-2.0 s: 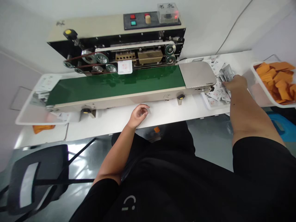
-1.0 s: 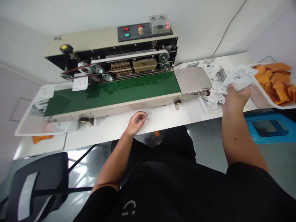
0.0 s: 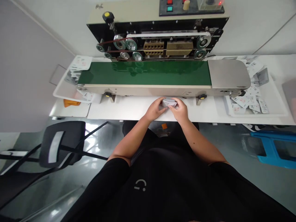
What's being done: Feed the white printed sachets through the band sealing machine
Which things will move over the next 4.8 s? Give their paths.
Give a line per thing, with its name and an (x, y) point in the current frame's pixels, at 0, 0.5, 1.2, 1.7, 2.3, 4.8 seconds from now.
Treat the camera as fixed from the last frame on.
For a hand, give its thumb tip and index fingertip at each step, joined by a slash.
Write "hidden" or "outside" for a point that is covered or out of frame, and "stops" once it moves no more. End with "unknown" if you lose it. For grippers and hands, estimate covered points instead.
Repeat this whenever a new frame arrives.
stack of white printed sachets: (169, 102) (168, 105) (163, 106) stops
white printed sachet: hidden hidden (182, 94) (215, 56) (190, 55) (98, 61)
left hand: (167, 109)/(166, 98) (167, 108)/(165, 100) (167, 109)/(165, 104) stops
right hand: (169, 106)/(171, 99) (171, 107)/(172, 108) (188, 97)/(191, 96) (218, 63)/(226, 57) (200, 57)/(207, 57) (204, 52)/(199, 61)

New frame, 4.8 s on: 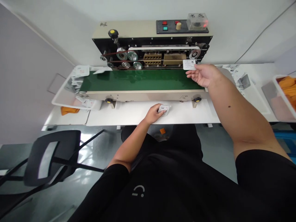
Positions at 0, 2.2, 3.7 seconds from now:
white printed sachet: (189, 64) (112, 68) hidden
white printed sachet: hidden (188, 65) (132, 66)
white printed sachet: hidden (166, 109) (204, 65)
right hand: (196, 63)/(192, 69) (195, 67)/(195, 67) (208, 73)/(208, 71)

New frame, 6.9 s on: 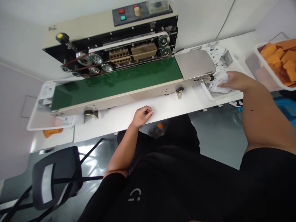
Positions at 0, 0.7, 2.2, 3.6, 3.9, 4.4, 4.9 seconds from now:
stack of white printed sachets: (220, 81) (154, 107) (154, 107) (150, 108) (149, 109) (150, 109) (152, 108)
white printed sachet: hidden hidden hidden (185, 54) (179, 52) (160, 56) (141, 61)
left hand: (153, 112)/(151, 112) (156, 115)/(151, 106) (152, 112)/(149, 104) (150, 111)/(149, 108) stops
right hand: (216, 86)/(219, 81) (154, 109)/(156, 101) (157, 104)/(156, 103) (190, 55)/(189, 51) (186, 55)/(190, 50) (166, 56)/(171, 52) (160, 108)/(158, 101)

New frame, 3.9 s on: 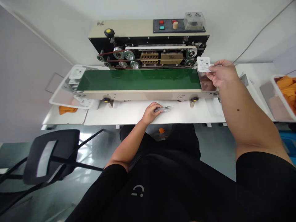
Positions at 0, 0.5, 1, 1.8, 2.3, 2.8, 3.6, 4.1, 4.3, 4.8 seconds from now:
white printed sachet: (203, 64) (185, 64) (167, 64) (167, 64) (167, 64) (167, 64) (167, 64) hidden hidden hidden
white printed sachet: hidden hidden hidden (174, 104) (200, 70) (192, 63) (142, 68) stops
white printed sachet: hidden hidden hidden hidden hidden hidden hidden (173, 109) (176, 105) (173, 115)
right hand: (209, 68)/(214, 65) (190, 65)/(197, 62) (173, 110)/(172, 103) (177, 106)/(179, 108) (211, 78)/(209, 79) (201, 71)/(200, 70) (175, 110)/(175, 105) (176, 109)/(176, 111) (180, 107)/(182, 108) (172, 117)/(173, 113)

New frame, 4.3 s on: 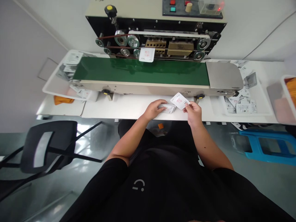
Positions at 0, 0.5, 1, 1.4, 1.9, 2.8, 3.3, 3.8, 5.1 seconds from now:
white printed sachet: (179, 101) (176, 112) (196, 92) (217, 57) (193, 56) (155, 56) stops
white printed sachet: hidden hidden hidden hidden hidden (173, 103) (196, 93) hidden (183, 54)
right hand: (185, 103)/(186, 105) (176, 113)/(177, 109) (195, 91)/(193, 92) (220, 63)/(221, 61) (196, 57)/(194, 57) (176, 103)/(175, 108) (195, 93)/(193, 94) unknown

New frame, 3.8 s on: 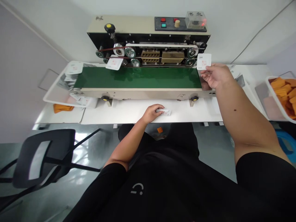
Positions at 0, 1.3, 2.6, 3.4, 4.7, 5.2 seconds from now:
white printed sachet: hidden (175, 62) (91, 65) (91, 65) (91, 65) hidden
white printed sachet: hidden hidden (165, 114) (193, 63) (154, 61) (154, 61)
left hand: (163, 112)/(163, 109) (163, 112)/(163, 109) (164, 113)/(165, 106) (163, 112)/(163, 104) outside unknown

